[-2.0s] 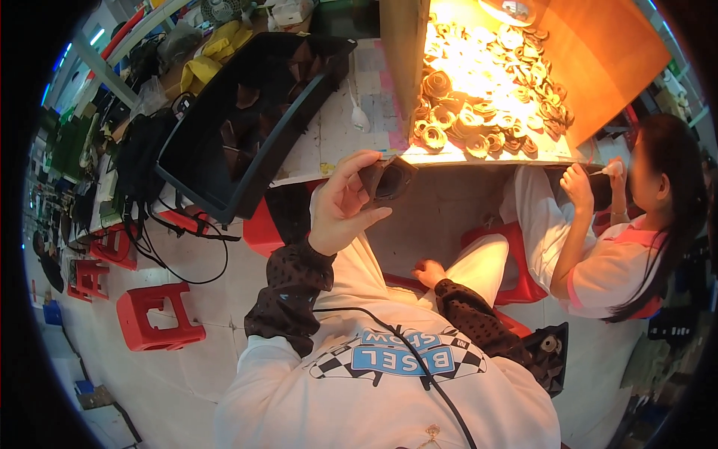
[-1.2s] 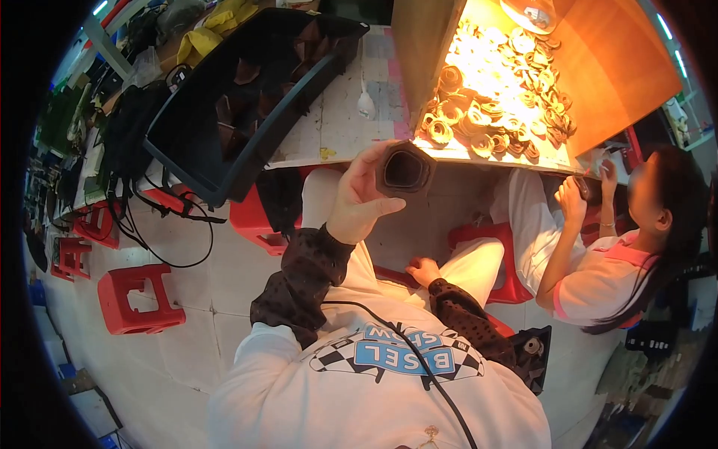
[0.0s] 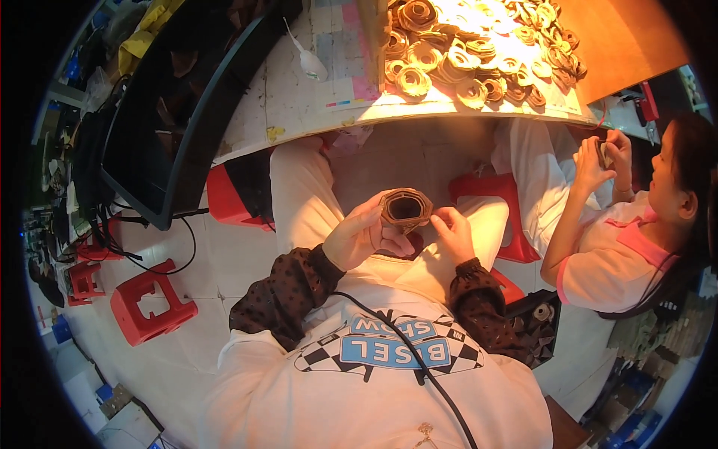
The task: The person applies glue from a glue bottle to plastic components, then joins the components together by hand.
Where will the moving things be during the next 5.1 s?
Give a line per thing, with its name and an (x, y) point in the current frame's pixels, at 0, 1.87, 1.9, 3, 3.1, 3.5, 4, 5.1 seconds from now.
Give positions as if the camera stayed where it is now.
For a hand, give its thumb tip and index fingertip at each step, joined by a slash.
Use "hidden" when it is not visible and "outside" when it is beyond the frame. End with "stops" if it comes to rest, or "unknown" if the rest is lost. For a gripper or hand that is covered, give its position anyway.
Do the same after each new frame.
brown faceted plastic cone: (406, 209) (379, 196) (379, 195) (372, 194) (374, 196) (381, 217) (385, 229) (389, 233)
tan plastic ring cap: hidden hidden hidden (493, 42) (490, 67) (428, 204) (392, 236) (390, 234)
left hand: (376, 205)/(409, 196) (358, 200)/(381, 174) (356, 200)/(379, 174) (349, 193)/(375, 172) (350, 194)/(377, 173) (356, 204)/(385, 199) (367, 212)/(391, 217) (372, 215)/(394, 220)
right hand: (432, 218)/(435, 214) (463, 35)/(455, 24) (462, 29)/(458, 17) (509, 54)/(501, 48) (509, 78)/(499, 71) (444, 226)/(435, 210) (408, 262)/(402, 242) (405, 257)/(398, 239)

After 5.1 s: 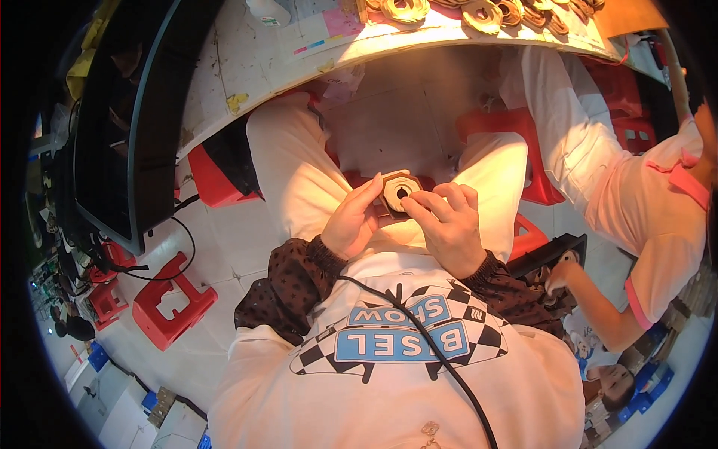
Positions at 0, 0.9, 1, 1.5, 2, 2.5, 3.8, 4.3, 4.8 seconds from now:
brown faceted plastic cone: (399, 193) (401, 195) (405, 198) (397, 192) (383, 186) (380, 184) (380, 193) (377, 180) (371, 172)
tan plastic ring cap: (402, 194) (402, 196) (407, 198) (397, 194) (386, 185) (382, 183) (379, 195) (377, 181) (374, 171)
left hand: (376, 174)/(404, 175) (400, 183)/(412, 177) (402, 185)/(415, 176) (394, 177)/(402, 165) (385, 170)/(391, 164) (379, 171)/(383, 164) (375, 174)/(389, 173) (373, 165)/(381, 162) (365, 160)/(370, 155)
right hand: (422, 219)/(412, 200) (436, 200)/(437, 186) (431, 192)/(429, 187) (405, 177)/(415, 179) (393, 187)/(401, 178) (376, 195)/(397, 180) (381, 173)/(385, 175) (386, 171)/(387, 180) (373, 181)/(380, 170)

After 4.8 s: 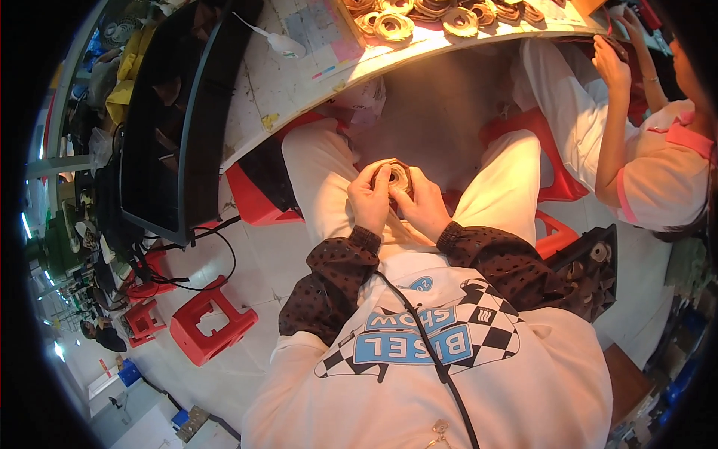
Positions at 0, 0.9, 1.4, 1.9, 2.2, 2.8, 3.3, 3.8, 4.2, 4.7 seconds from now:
brown faceted plastic cone: (394, 180) (396, 181) (402, 190) (399, 184) (401, 189) (427, 183) (535, 315) hidden hidden hidden
tan plastic ring cap: (396, 178) (396, 179) (402, 192) (404, 182) (401, 185) (427, 179) (535, 313) hidden hidden hidden
brown faceted plastic cone: (169, 163) (169, 163) (169, 163) (169, 163) hidden hidden hidden hidden hidden (183, 139)
left hand: (387, 168)/(391, 164) (387, 172)/(393, 169) (393, 174)/(398, 172) (361, 161)/(402, 169) (412, 181)/(409, 173) (434, 172)/(438, 170) (452, 174)/(458, 176) (415, 166)/(421, 165) (166, 161)/(171, 147) (207, 145)/(182, 146)
right hand: (396, 187)/(402, 177) (389, 182)/(405, 180) (402, 174)/(412, 190) (413, 187)/(418, 189) (408, 194)/(417, 196) (436, 189)/(444, 188) (537, 320)/(533, 322) (536, 312)/(538, 312) (482, 177)/(480, 178) (300, 61)/(313, 31)

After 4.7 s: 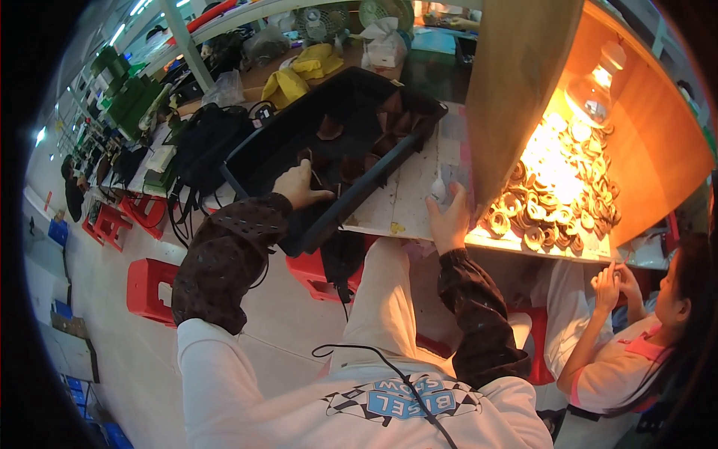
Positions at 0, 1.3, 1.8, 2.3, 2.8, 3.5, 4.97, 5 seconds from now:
brown faceted plastic cone: (310, 171) (438, 334) (440, 341) (441, 345) (440, 346) (448, 343) (434, 337) (433, 338)
white glue bottle with long nozzle: (439, 189) (510, 350) (503, 345) (497, 344) (499, 345) (485, 316) (493, 334) (493, 334)
left hand: (328, 195)/(306, 175) (430, 313)/(448, 324) (430, 313)/(452, 333) (430, 317)/(450, 335) (431, 320)/(449, 335) (439, 304)/(459, 335) (421, 307)/(445, 325) (421, 308)/(445, 325)
right hand: (432, 200)/(452, 186) (510, 354)/(507, 351) (511, 348)/(503, 349) (500, 345)/(497, 347) (505, 347)/(498, 349) (500, 318)/(481, 314) (501, 335)/(492, 335) (500, 335)/(492, 335)

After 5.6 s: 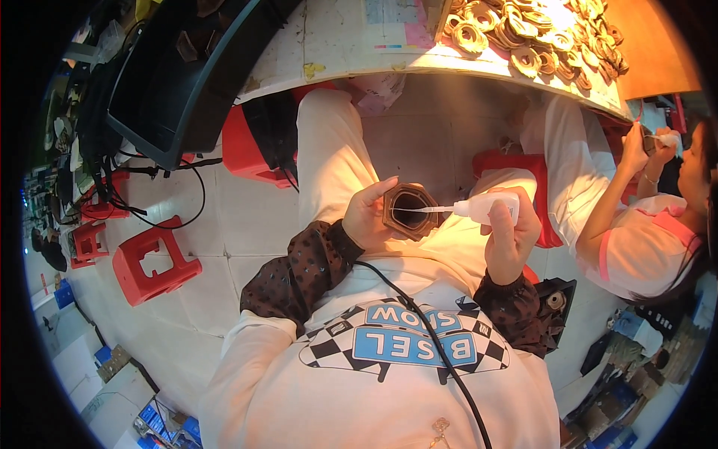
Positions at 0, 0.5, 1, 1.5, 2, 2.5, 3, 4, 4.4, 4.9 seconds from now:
brown faceted plastic cone: (409, 211) (408, 210) (407, 210) (408, 206) (408, 202) (406, 203) (391, 199) (354, 172) (347, 166) (337, 156)
white glue bottle with long nozzle: (488, 208) (485, 206) (485, 203) (491, 192) (486, 180) (488, 181) (478, 180) (466, 179) (463, 178) (459, 177)
left hand: (391, 179)/(422, 192) (390, 179)/(422, 192) (387, 173)/(423, 193) (383, 171)/(421, 187) (381, 173)/(419, 189) (381, 174)/(415, 192) (366, 171)/(393, 190) (335, 152)/(348, 160) (327, 151)/(339, 150) (320, 149)/(322, 135)
right hand: (497, 203)/(486, 199) (493, 200)/(482, 200) (494, 198)/(482, 198) (504, 184)/(490, 191) (509, 172)/(489, 182) (509, 172)/(489, 183) (490, 177)/(477, 173) (480, 174)/(458, 170) (478, 174)/(454, 172) (475, 172)/(453, 174)

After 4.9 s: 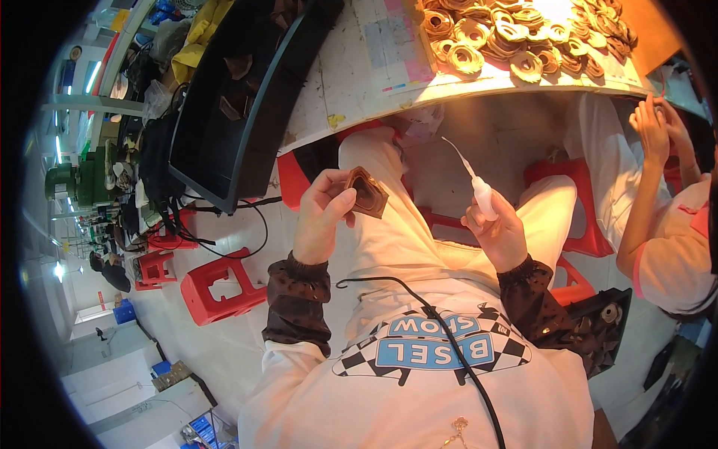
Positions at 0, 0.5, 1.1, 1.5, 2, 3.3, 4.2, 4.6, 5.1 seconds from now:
brown faceted plastic cone: (365, 193) (354, 188) (345, 187) (333, 186) (319, 182) (289, 155) (277, 147) (274, 142) (254, 134)
white glue bottle with long nozzle: (484, 198) (483, 197) (481, 198) (480, 198) (434, 154) (359, 71) stops
left hand: (348, 190)/(352, 176) (346, 199)/(342, 167) (345, 205)/(329, 164) (341, 210)/(320, 163) (339, 212)/(309, 154) (312, 189)/(268, 135) (302, 182)/(254, 133) (302, 176)/(248, 128) (286, 167)/(229, 127)
right hand: (497, 191)/(478, 195) (497, 191)/(477, 194) (495, 190)/(476, 195) (494, 191)/(475, 196) (439, 153)/(424, 149) (355, 83)/(367, 68) (359, 83)/(369, 71) stops

